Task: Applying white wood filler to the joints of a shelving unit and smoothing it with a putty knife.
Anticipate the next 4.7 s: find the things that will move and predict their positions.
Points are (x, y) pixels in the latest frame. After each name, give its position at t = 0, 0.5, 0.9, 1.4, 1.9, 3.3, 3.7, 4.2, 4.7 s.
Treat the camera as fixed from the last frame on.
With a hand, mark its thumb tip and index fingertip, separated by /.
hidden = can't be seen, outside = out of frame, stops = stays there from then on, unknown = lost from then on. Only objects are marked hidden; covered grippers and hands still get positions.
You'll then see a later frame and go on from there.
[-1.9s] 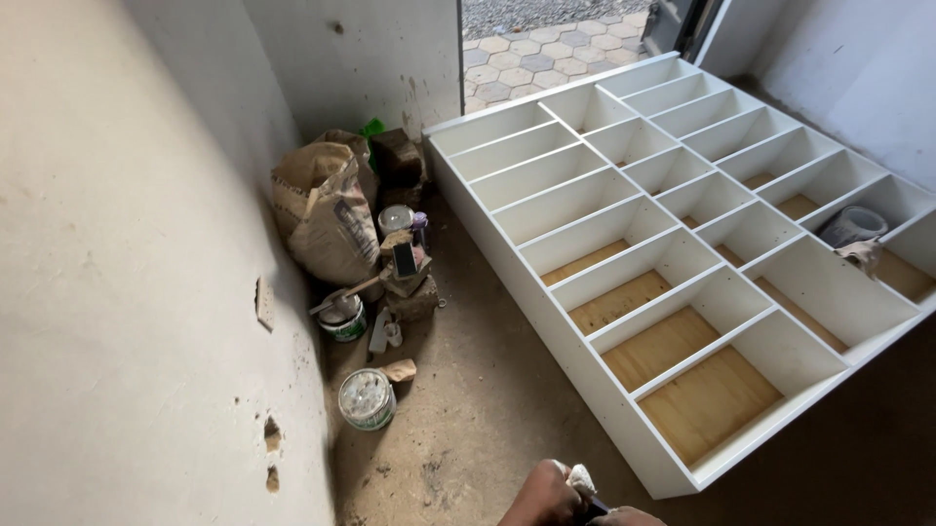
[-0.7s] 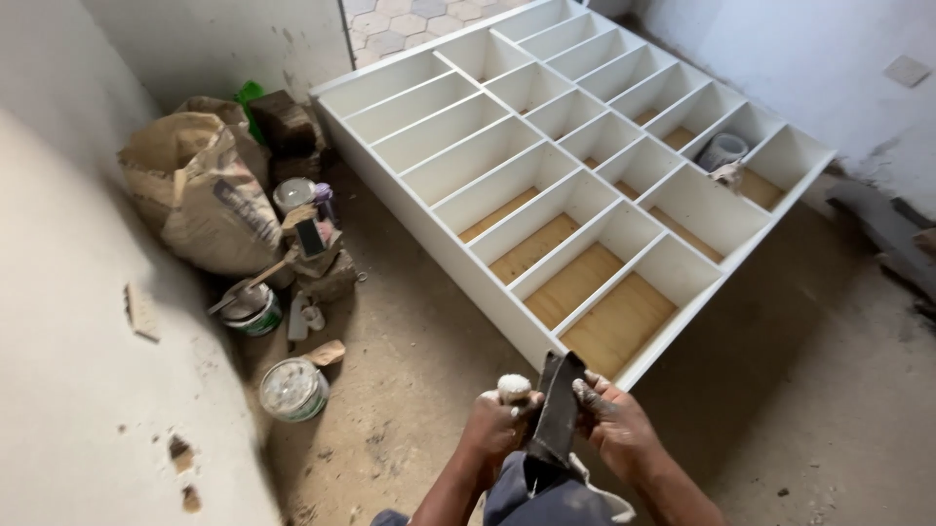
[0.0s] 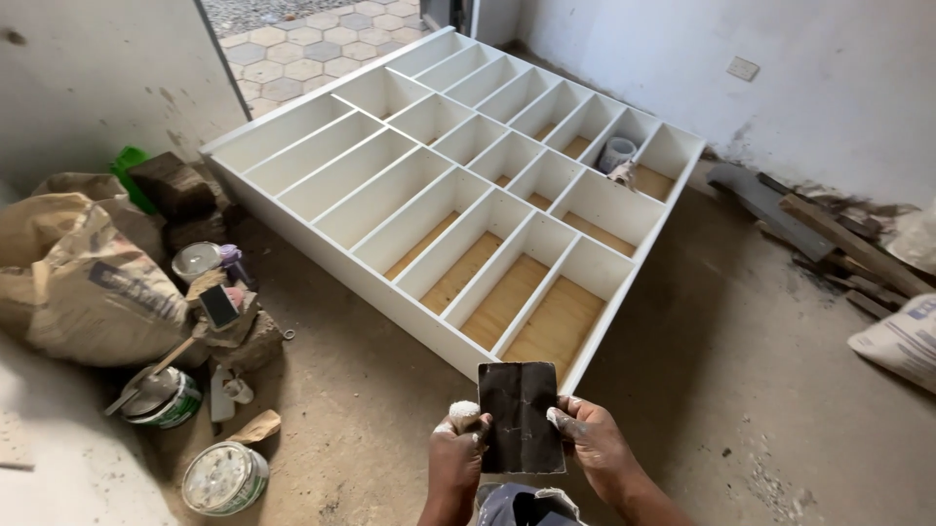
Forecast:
folded black and purple sandpaper: (519, 418) (520, 417) (513, 414) (491, 370) (487, 291) (400, 427) (407, 479) (427, 456) (419, 448)
lump of white wood filler: (464, 412) (467, 415) (461, 418) (444, 372) (361, 326) (363, 491) (354, 476) (363, 467) (389, 458)
left hand: (488, 417)/(483, 428) (505, 421)/(494, 418) (494, 421)/(485, 420) (470, 377)/(464, 368) (375, 350)/(383, 323) (367, 509)/(369, 498) (356, 498)/(367, 495) (361, 488)/(374, 483) (400, 457)/(391, 458)
right hand: (546, 408)/(535, 410) (561, 411)/(573, 411) (508, 409)/(503, 407) (499, 366)/(488, 362) (495, 290)/(484, 282) (419, 425)/(417, 416) (416, 473)/(407, 479) (430, 442)/(429, 445) (417, 439)/(422, 441)

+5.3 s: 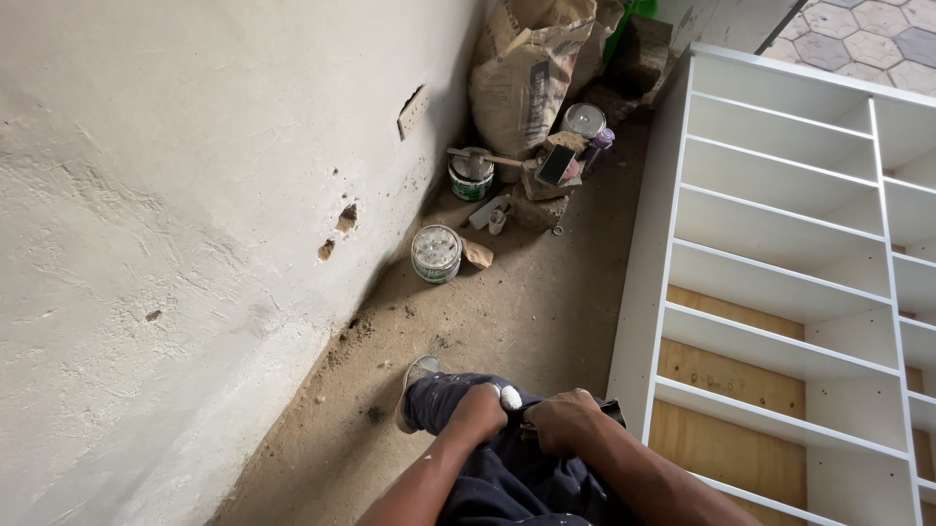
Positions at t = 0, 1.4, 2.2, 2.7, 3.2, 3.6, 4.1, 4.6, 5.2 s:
folded black and purple sandpaper: (528, 427) (830, 316) (887, 181) outside outside (924, 69) (906, 31) (897, 27) (933, 28)
lump of white wood filler: (510, 397) (776, 265) (810, 137) (927, 106) (917, 111) (921, 44) (877, 29) (847, 29) (910, 16)
left hand: (496, 411)/(499, 411) (814, 295)/(796, 289) (835, 152)/(836, 155) outside outside outside (901, 30)/(901, 37) (869, 29)/(859, 37) (930, 22)/(915, 23)
right hand: (551, 437)/(542, 437) (842, 306)/(838, 315) (912, 167)/(879, 187) outside outside (934, 73)/(917, 82) (924, 16)/(926, 29) outside/(934, 18) outside

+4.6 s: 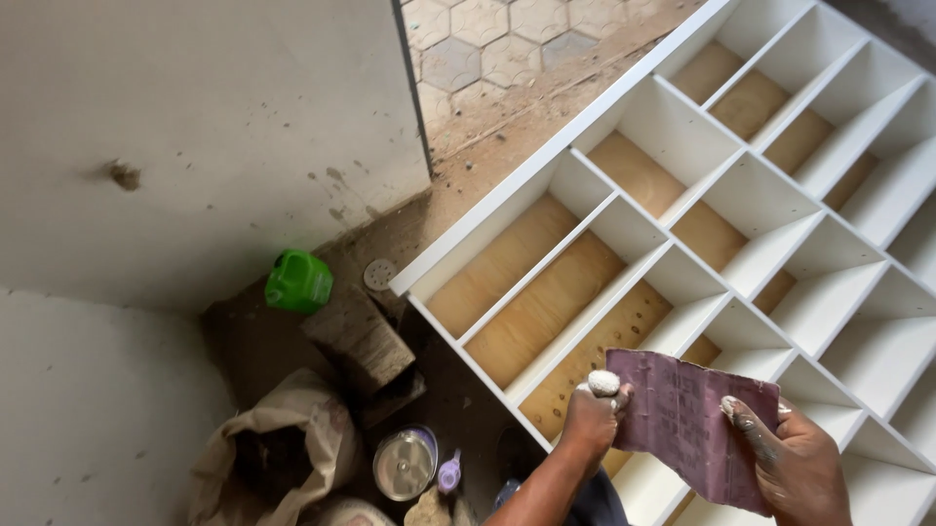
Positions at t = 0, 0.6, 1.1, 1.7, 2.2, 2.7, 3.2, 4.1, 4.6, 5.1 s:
folded black and purple sandpaper: (690, 427) (751, 443) (790, 512) outside outside outside outside outside outside outside
lump of white wood filler: (603, 383) (688, 404) (747, 463) outside outside outside outside outside outside outside
left hand: (632, 384)/(624, 381) (733, 426)/(714, 430) (787, 497)/(785, 495) outside outside outside outside outside outside outside
right hand: (730, 402)/(729, 415) (793, 438)/(787, 421) outside/(811, 503) outside outside outside outside outside outside unknown

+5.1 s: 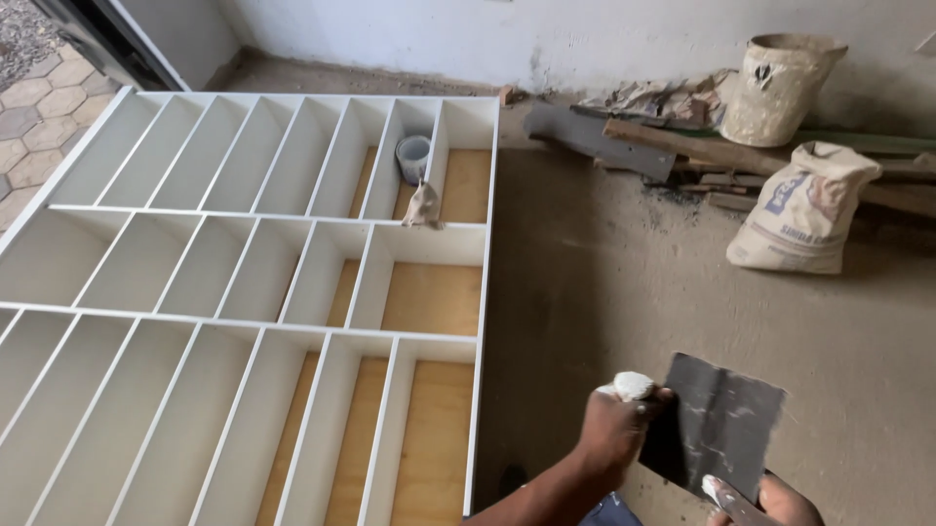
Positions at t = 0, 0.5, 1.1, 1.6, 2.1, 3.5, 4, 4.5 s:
folded black and purple sandpaper: (712, 430) (653, 246) (640, 90) (611, 33) outside outside outside outside
lump of white wood filler: (632, 386) (567, 264) (600, 108) (575, 36) outside outside outside outside
left hand: (674, 393)/(665, 396) (597, 263)/(597, 261) (624, 102)/(622, 106) (597, 30)/(590, 35) outside outside outside outside

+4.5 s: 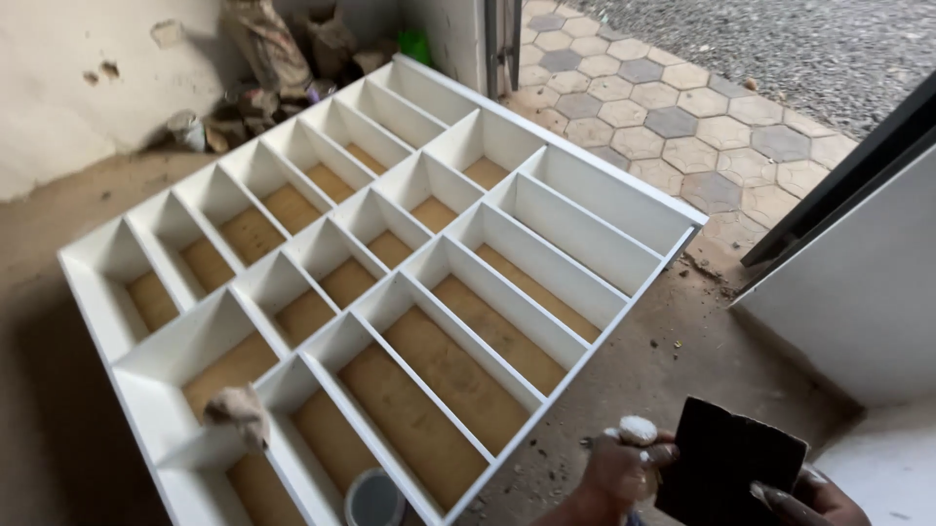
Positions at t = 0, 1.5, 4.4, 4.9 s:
folded black and purple sandpaper: (731, 465) (746, 181) (649, 219) (641, 223)
lump of white wood filler: (636, 430) (672, 174) hidden hidden
left hand: (678, 453)/(673, 438) (701, 168)/(701, 172) unknown
right hand: (757, 487)/(763, 459) (748, 182)/(740, 187) (673, 229)/(664, 222) (661, 226)/(657, 230)

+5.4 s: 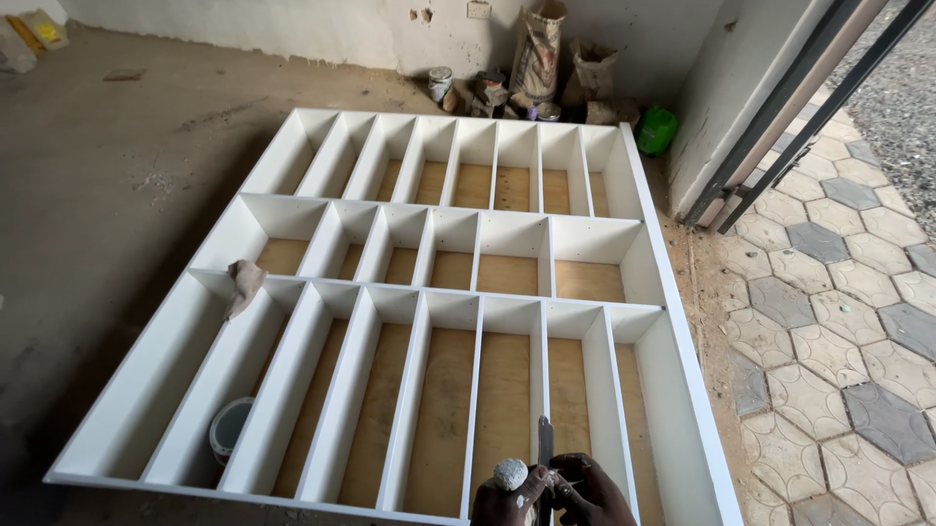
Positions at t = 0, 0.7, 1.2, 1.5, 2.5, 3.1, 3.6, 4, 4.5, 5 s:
folded black and purple sandpaper: (546, 460) (577, 441) (546, 375) (553, 381) outside (91, 464) outside outside outside outside
lump of white wood filler: (510, 473) (540, 456) (518, 432) (538, 441) outside (9, 518) outside outside outside outside
left hand: (544, 470)/(541, 486) (569, 443)/(572, 442) (551, 427)/(545, 406) (562, 435)/(545, 400) outside (47, 493)/(49, 503) outside outside outside outside
right hand: (554, 476)/(552, 467) (575, 455)/(564, 440) (568, 384)/(535, 360) (573, 412)/(553, 381) outside (90, 458)/(109, 464) (25, 462)/(36, 464) outside outside outside

